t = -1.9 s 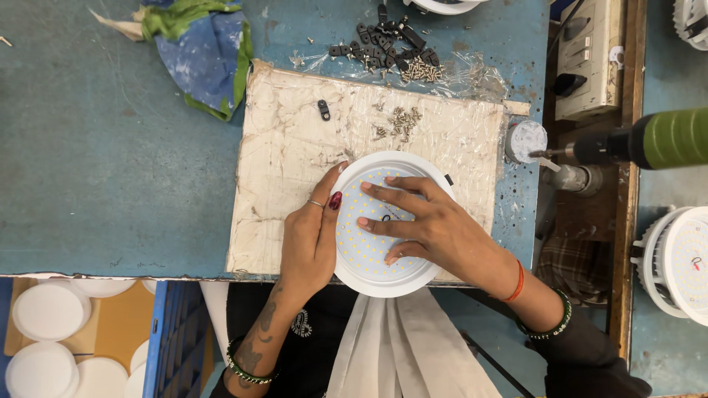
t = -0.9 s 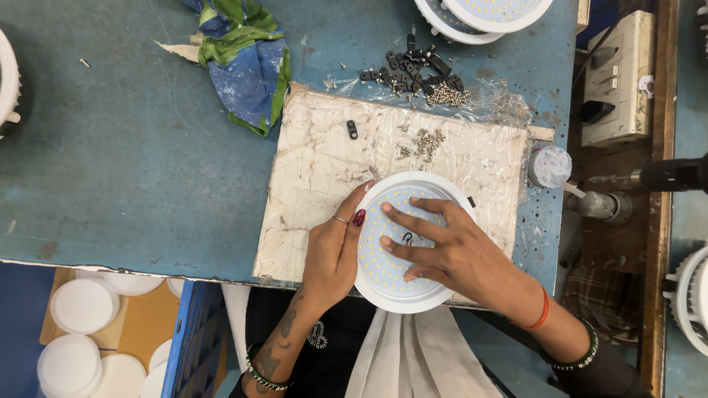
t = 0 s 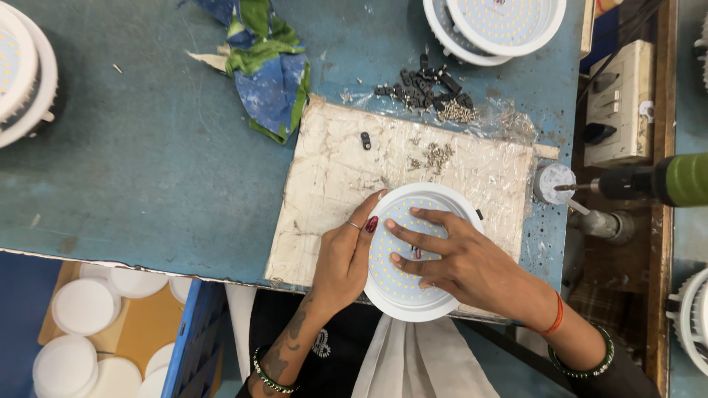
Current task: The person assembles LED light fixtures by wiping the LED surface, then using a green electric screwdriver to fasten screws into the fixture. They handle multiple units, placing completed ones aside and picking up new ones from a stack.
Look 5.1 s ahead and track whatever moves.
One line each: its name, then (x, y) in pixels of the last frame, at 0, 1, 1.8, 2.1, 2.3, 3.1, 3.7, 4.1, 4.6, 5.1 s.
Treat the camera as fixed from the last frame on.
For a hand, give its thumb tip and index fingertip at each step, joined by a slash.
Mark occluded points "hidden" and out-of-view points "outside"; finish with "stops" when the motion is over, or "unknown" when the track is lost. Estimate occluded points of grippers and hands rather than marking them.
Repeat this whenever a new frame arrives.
left hand: (366, 229)/(378, 191) (366, 228)/(379, 190) (366, 227)/(377, 191) (365, 228)/(376, 191) (367, 225)/(376, 192) (368, 225)/(377, 193) (366, 226)/(376, 192) (366, 227)/(377, 193) (371, 228)/(377, 192) (385, 236)/(383, 203)
right hand: (427, 288)/(398, 264) (422, 296)/(390, 255) (417, 291)/(387, 251) (413, 291)/(389, 246) (408, 290)/(390, 244) (403, 290)/(391, 241) (399, 288)/(392, 236) (401, 288)/(394, 239) (402, 288)/(398, 241) (403, 287)/(415, 238)

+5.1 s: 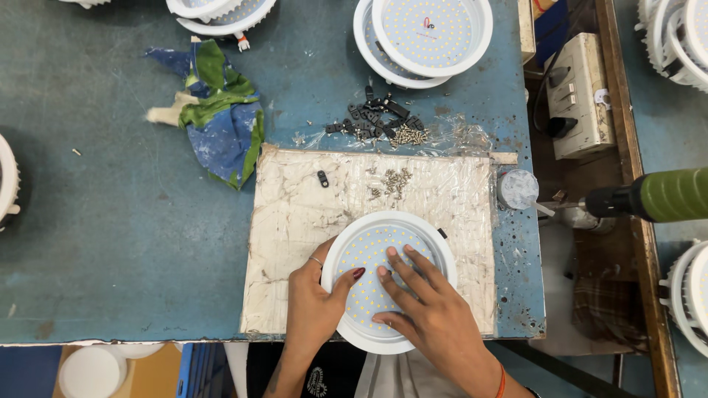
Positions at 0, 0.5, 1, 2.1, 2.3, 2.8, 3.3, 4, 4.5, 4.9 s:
green electric screwdriver: (658, 197) (658, 197) (658, 197) (658, 197) (658, 197) (700, 124) outside outside (680, 131) (687, 133)
left hand: (355, 272)/(349, 240) (355, 270)/(351, 241) (356, 270)/(350, 240) (357, 265)/(347, 236) (356, 266)/(347, 236) (354, 244)/(343, 219) (377, 171)/(381, 171) (372, 144)/(373, 144) (357, 147)/(364, 143) (363, 163)/(363, 164)
right hand: (379, 321)/(382, 270) (378, 321)/(385, 272) (379, 321)/(384, 274) (423, 264)/(437, 227) (424, 264)/(437, 227) (621, 246)/(691, 185) outside outside outside outside

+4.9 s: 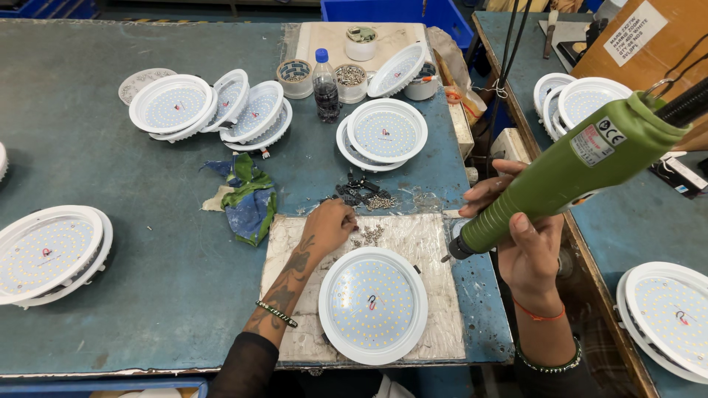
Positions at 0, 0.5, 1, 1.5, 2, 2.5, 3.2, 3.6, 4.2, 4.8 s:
green electric screwdriver: (568, 172) (573, 175) (574, 175) (559, 171) (564, 170) (555, 167) (487, 202) (513, 190) (497, 190) (520, 218)
small metal screw: hidden hidden hidden hidden hidden hidden hidden hidden (414, 276) (397, 285)
left hand: (349, 225)/(350, 226) (332, 203)/(336, 197) (373, 219)/(374, 219) (376, 222)/(379, 224) (366, 209)/(372, 205) (365, 276)/(375, 286) (368, 279)/(378, 289) (361, 272)/(372, 288) (375, 288)/(367, 281) (387, 323)/(380, 284)
right hand: (517, 216)/(498, 163) (509, 219)/(499, 167) (511, 219)/(499, 168) (505, 214)/(493, 165) (576, 208)/(496, 166) (611, 189)/(484, 187) (535, 223)/(423, 220) (551, 214)/(441, 219) (533, 209)/(435, 214) (570, 254)/(468, 239)

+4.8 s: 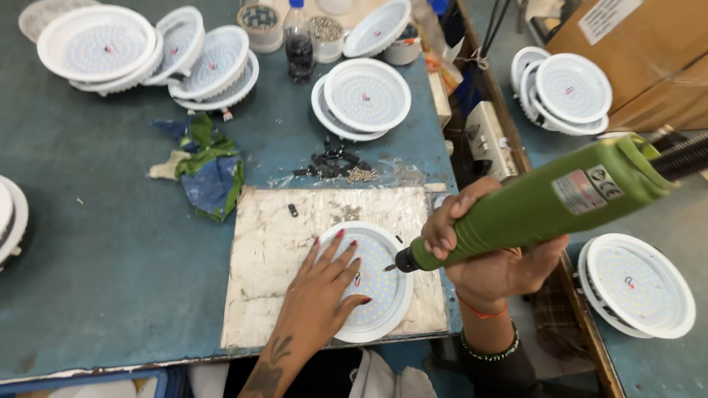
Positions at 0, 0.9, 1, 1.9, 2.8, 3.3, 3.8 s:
green electric screwdriver: (537, 206) (521, 243) (522, 244) (516, 252) (551, 242) (560, 240) (548, 250)
left hand: (366, 300)/(358, 260) (373, 307)/(370, 257) (373, 307)/(370, 257) (372, 309)/(370, 258) (342, 201)/(339, 201) (339, 244)/(347, 250) (357, 272)/(355, 289)
right hand: (575, 242)/(463, 220) (547, 278)/(460, 240) (547, 280)/(459, 241) (545, 284)/(456, 250) (585, 279)/(484, 242) (619, 279)/(494, 249) (638, 291)/(491, 258)

